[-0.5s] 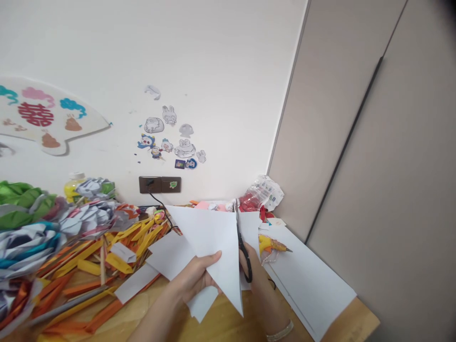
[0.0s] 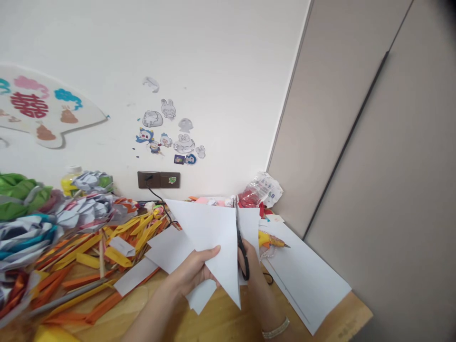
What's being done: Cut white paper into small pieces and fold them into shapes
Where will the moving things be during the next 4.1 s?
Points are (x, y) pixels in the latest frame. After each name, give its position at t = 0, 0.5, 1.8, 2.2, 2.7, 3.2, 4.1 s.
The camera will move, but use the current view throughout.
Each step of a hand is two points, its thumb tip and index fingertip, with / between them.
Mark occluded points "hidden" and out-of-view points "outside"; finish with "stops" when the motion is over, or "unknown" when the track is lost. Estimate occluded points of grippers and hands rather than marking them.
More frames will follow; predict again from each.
white paper sheet with creases: (214, 235) (214, 236) (191, 259) (191, 258) (194, 267) (193, 272) (194, 304)
white paper strip: (249, 229) (251, 231) (255, 295) stops
left hand: (223, 248)/(231, 258) (224, 248)/(231, 258) (193, 288)/(204, 275) (197, 281)/(200, 282) (164, 245)/(182, 250) (172, 267)/(174, 248) (172, 285)/(179, 273)

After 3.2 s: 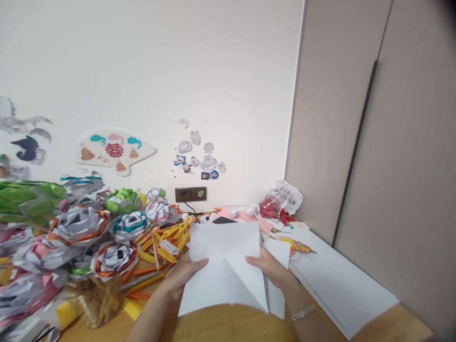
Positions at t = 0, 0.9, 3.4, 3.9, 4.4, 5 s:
white paper sheet with creases: (225, 264) (228, 290) hidden (221, 286) (219, 286) (221, 290)
left hand: (209, 258)/(208, 246) (210, 270)/(214, 264) unknown
right hand: (246, 257)/(242, 245) (250, 264)/(247, 263) unknown

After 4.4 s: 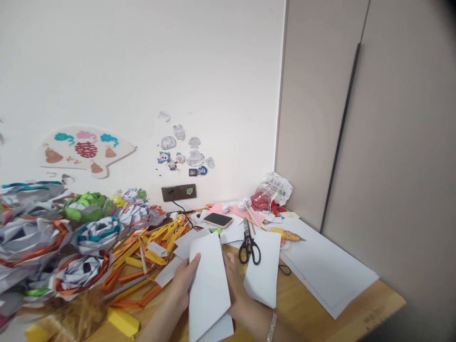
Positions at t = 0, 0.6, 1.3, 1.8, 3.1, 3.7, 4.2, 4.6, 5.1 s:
white paper sheet with creases: (210, 285) (213, 289) (214, 289) (216, 290) (208, 302) (208, 301) (213, 294) (220, 284) (226, 275)
left hand: (204, 254)/(203, 257) (212, 253)/(209, 251) (217, 254)/(213, 248) (219, 254)/(217, 250) (204, 250)/(203, 260) (208, 255)/(211, 267) (211, 259)/(209, 273) (212, 263)/(208, 277) (215, 269)/(208, 278)
right hand: (210, 264)/(208, 260) (222, 251)/(221, 249) (230, 242)/(227, 247) (236, 238)/(232, 247) (223, 251)/(222, 260) (220, 254)/(218, 251) (230, 245)/(228, 242) (238, 240)/(236, 238) (245, 236)/(244, 233)

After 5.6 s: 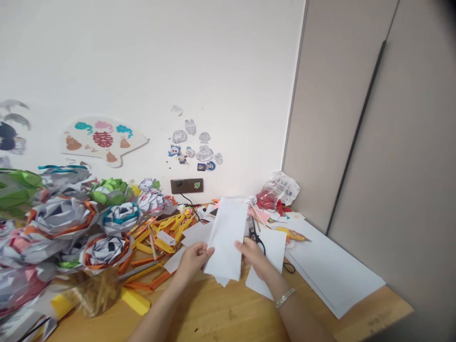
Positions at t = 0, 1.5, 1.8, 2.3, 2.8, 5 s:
white paper sheet with creases: (228, 237) (224, 228) (224, 228) (217, 239) (216, 244) (207, 233)
left hand: (217, 247)/(206, 257) (223, 255)/(218, 264) (220, 250)/(218, 263) (216, 248)/(222, 255) (205, 238)/(206, 246) unknown
right hand: (236, 243)/(233, 243) (233, 247)/(232, 243) (233, 248)/(232, 247) (231, 257)/(228, 253) (231, 263)/(226, 254) (216, 264)/(214, 250)

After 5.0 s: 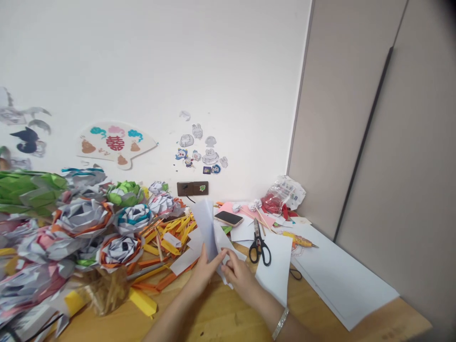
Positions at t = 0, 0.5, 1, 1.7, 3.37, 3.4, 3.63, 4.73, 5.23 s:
white paper sheet with creases: (213, 236) (218, 230) (217, 231) (209, 224) (212, 220) stops
black-handled scissors: (259, 243) (259, 243) (259, 243) (258, 239) (228, 250) (227, 250) (227, 250) (228, 254) (232, 258)
right hand: (222, 267)/(220, 253) (237, 248)/(231, 248) (245, 240)/(241, 246) (262, 245)/(261, 238) (242, 257)/(238, 268) (242, 257)/(238, 267) (244, 256)/(238, 265) (236, 266)/(244, 269) (238, 270)/(243, 268)

